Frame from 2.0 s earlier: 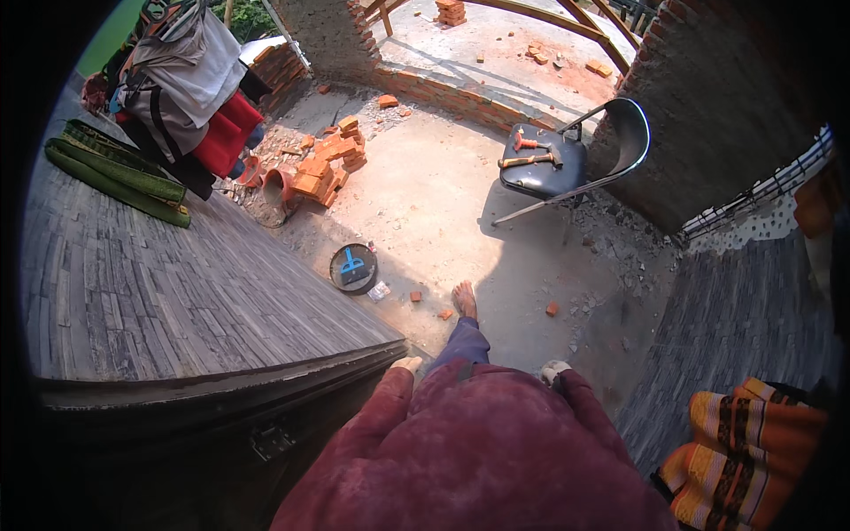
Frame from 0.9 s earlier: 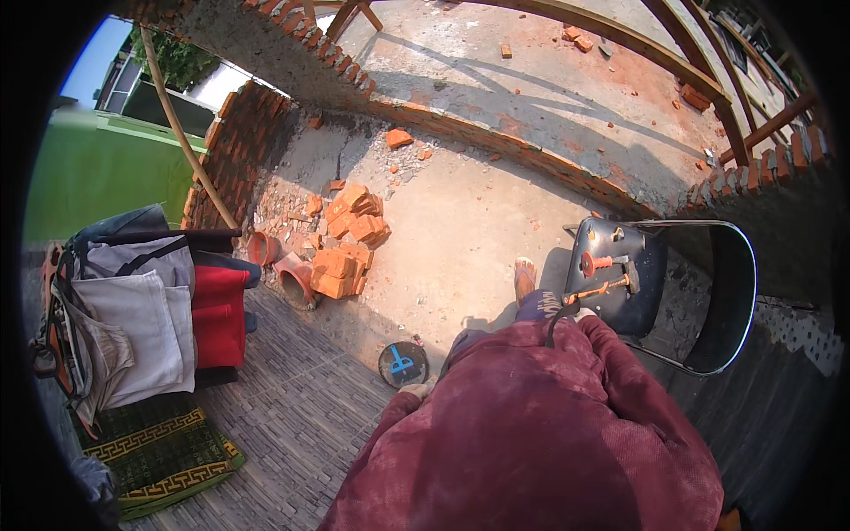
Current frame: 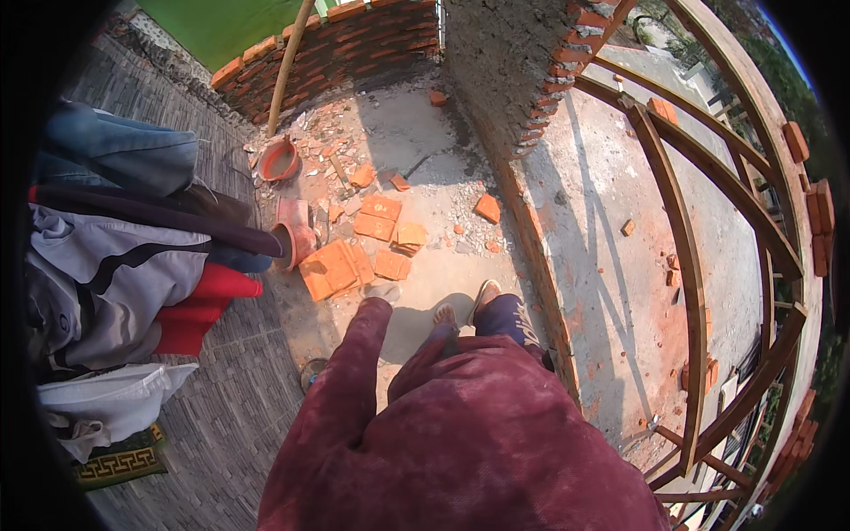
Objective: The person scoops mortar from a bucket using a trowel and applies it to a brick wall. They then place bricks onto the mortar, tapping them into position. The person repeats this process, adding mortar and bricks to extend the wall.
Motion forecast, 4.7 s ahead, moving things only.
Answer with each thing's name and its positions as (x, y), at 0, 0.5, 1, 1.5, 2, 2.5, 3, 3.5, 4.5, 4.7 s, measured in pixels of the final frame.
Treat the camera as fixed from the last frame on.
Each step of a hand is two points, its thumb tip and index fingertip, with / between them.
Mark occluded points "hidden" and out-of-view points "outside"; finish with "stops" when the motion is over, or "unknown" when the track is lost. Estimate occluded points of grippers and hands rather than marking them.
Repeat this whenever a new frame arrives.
left hand: (400, 290)/(399, 291) (391, 268)/(389, 279) (409, 204)/(410, 209) (334, 112)/(336, 117) (377, 155)/(375, 172) (362, 82)/(361, 92) (392, 138)/(402, 149) (387, 121)/(398, 132) (365, 114)/(372, 126) (362, 116)/(369, 129)
right hand: (537, 366)/(536, 365) (535, 218)/(531, 220) (506, 176)/(508, 180) (447, 86)/(443, 91) (421, 65)/(425, 70) (398, 40)/(400, 46) (406, 45)/(409, 48) (398, 53)/(398, 58) (411, 51)/(415, 57) (417, 53)/(420, 59)

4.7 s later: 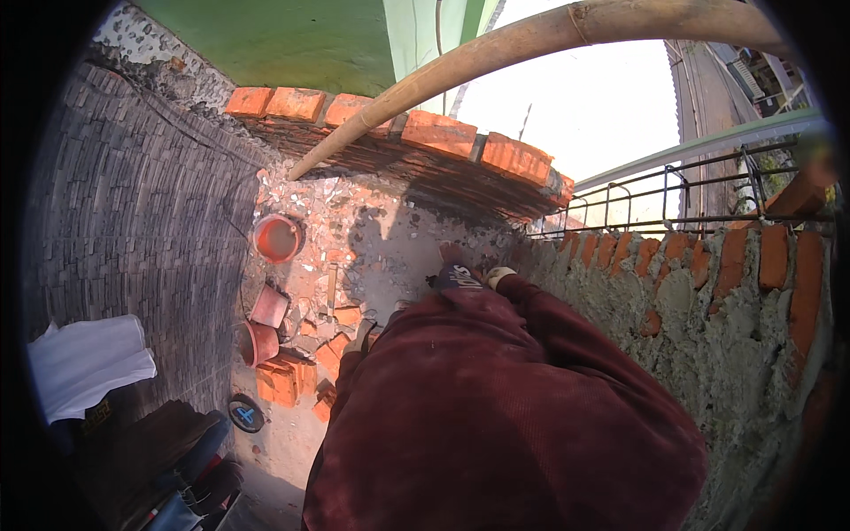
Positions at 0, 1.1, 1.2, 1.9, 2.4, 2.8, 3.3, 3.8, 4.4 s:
left hand: (366, 333)/(368, 337) (385, 298)/(384, 302) (385, 299)/(384, 302) (380, 273)/(377, 277) (374, 265)/(371, 268) (495, 206)/(500, 194) (777, 175)/(799, 160) (636, 195)/(646, 197) (446, 259)/(444, 263)
right hand: (483, 283)/(483, 284) (502, 262)/(501, 269) (503, 263)/(501, 271) (507, 252)/(503, 255) (505, 262)/(504, 261) (737, 346)/(767, 336) (753, 378)/(773, 391) (748, 333)/(766, 319) (535, 219)/(533, 216)

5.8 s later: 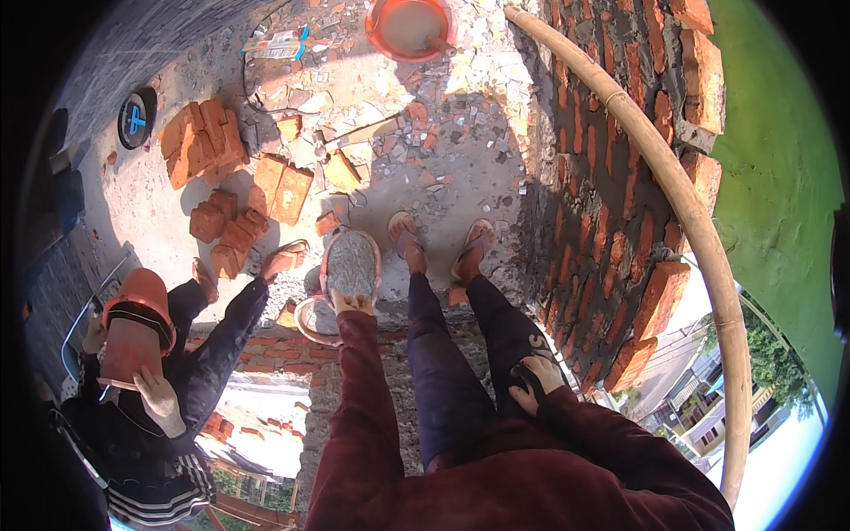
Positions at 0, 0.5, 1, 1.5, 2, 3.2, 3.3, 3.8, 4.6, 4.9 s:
orange bucket of mortar: (352, 265) (451, 198) (489, 176) stops
steel trowel with wooden handle: hidden hidden hidden (431, 40) (439, 52) (508, 210) (512, 204) (499, 198) (586, 419) (603, 431)
left hand: (327, 288)/(343, 298) (434, 207)/(441, 227) (446, 181)/(435, 180) (401, 319)/(390, 302) (370, 298)/(364, 284) (359, 322)/(355, 308) (360, 317)/(355, 303) (350, 314)/(347, 298) (352, 216)/(360, 181) (337, 210)/(345, 177)
right hand: (517, 386)/(523, 368) (515, 386)/(518, 377) (518, 367)/(522, 360) (443, 63)/(453, 38) (463, 72)/(465, 72) (505, 240)/(508, 234) (506, 238)/(508, 231) (491, 231)/(495, 218) (553, 424)/(551, 410) (588, 425)/(585, 420)

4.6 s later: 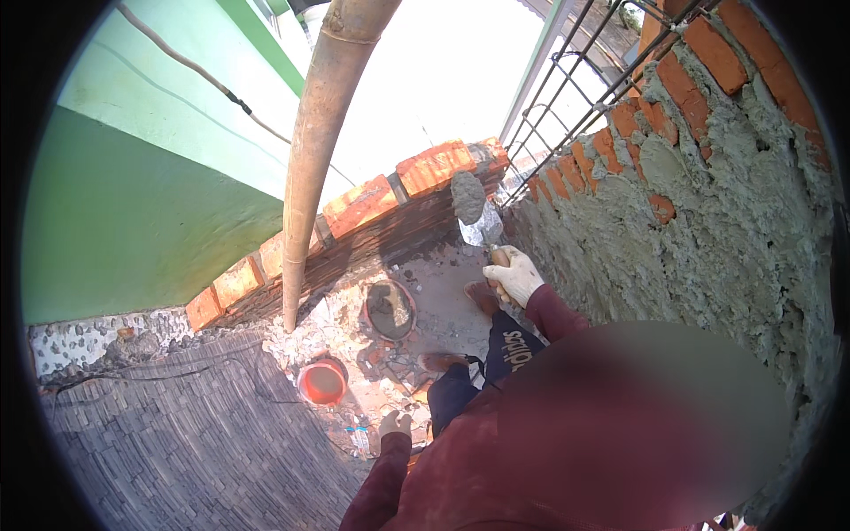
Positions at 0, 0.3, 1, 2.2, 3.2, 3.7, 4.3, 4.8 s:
steel trowel with wooden handle: (479, 226) (496, 180) (513, 180) (500, 230) (407, 294) (398, 306) (421, 292) (511, 201)
left hand: (407, 416)/(395, 410) (410, 419)/(398, 415) (427, 422)/(419, 418) (460, 399)/(452, 396) (487, 397)/(478, 396) (490, 396)/(480, 394) (482, 398)/(471, 395) (421, 395)/(410, 391)
right hand: (487, 270)/(493, 256) (495, 205)/(496, 206) (520, 208)/(518, 217) (524, 258)/(532, 259) (423, 287)/(425, 280) (418, 298)/(416, 292) (461, 291)/(459, 287) (535, 244)/(536, 235)

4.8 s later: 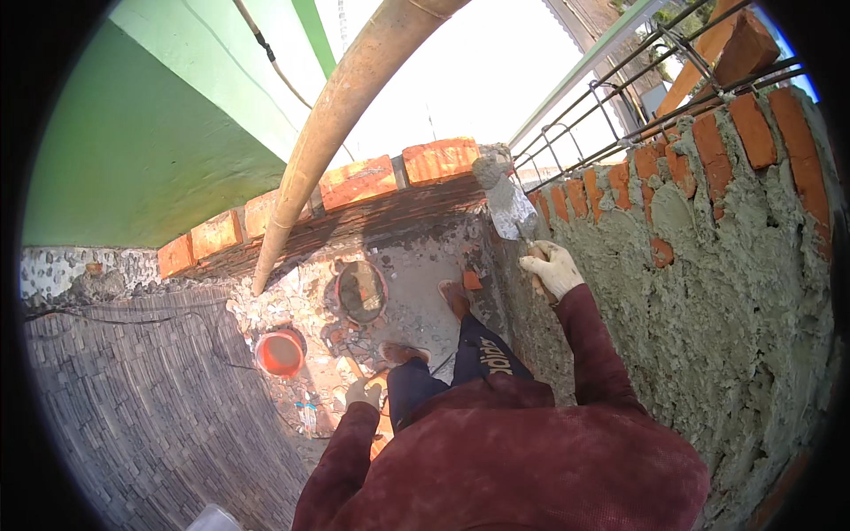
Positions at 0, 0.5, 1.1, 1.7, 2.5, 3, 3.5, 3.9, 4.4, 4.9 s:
steel trowel with wooden handle: (511, 212) (523, 186) (507, 184) (518, 188) (502, 143) (520, 170) (493, 175) (431, 196) (400, 272) (363, 347)
left hand: (379, 385)/(368, 380) (372, 404)/(361, 401) (361, 391)/(352, 384) (361, 380)/(356, 377) (390, 397)/(387, 394) (381, 387)/(379, 385) (415, 406)/(413, 406) (425, 395)/(423, 393) (477, 413)/(474, 413) (467, 412)/(461, 412)
right hand: (525, 260)/(527, 250) (515, 223)/(525, 221) (508, 204)/(509, 213) (517, 208)/(519, 215) (512, 158)/(517, 155) (545, 172)/(546, 170) (500, 183)/(500, 177) (460, 201)/(436, 184) (433, 273)/(435, 264) (404, 349)/(406, 348)

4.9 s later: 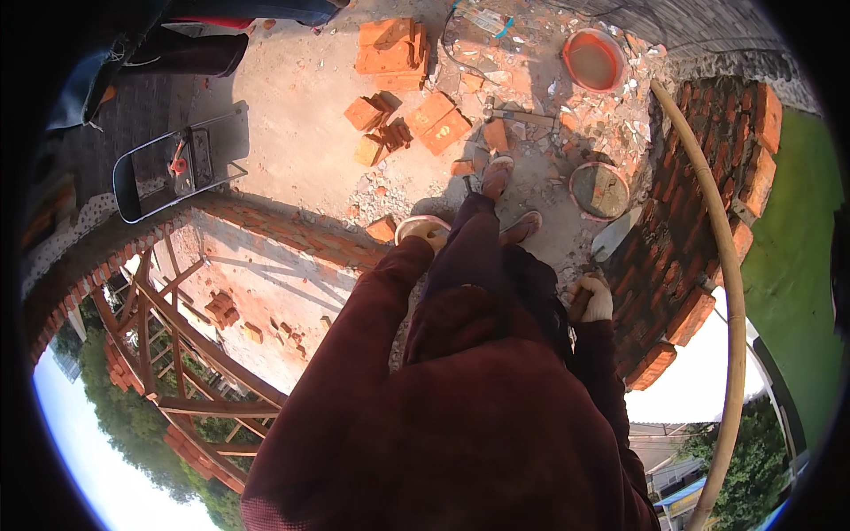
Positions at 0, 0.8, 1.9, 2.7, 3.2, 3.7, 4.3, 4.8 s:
steel trowel with wooden handle: (611, 239) (561, 237) (608, 266) (612, 412) (591, 416) (594, 412) (613, 405) (637, 405)
orange half brick: (381, 228) (376, 192) (543, 224) (586, 393) (606, 369) (609, 378) (603, 386) (623, 391)
left hand: (444, 242)/(440, 226) (388, 184)/(358, 194) (505, 251)/(586, 210) (576, 402)/(608, 408) (617, 367)/(624, 334) (614, 383)/(599, 370) (596, 351)/(607, 385) (621, 380)/(614, 380)
right hand: (585, 278)/(586, 281) (540, 279)/(543, 278) (557, 263)/(546, 228) (596, 401)/(594, 392) (604, 394)/(594, 389) (608, 387)/(598, 395) (601, 398)/(593, 400) (615, 401)/(615, 415)

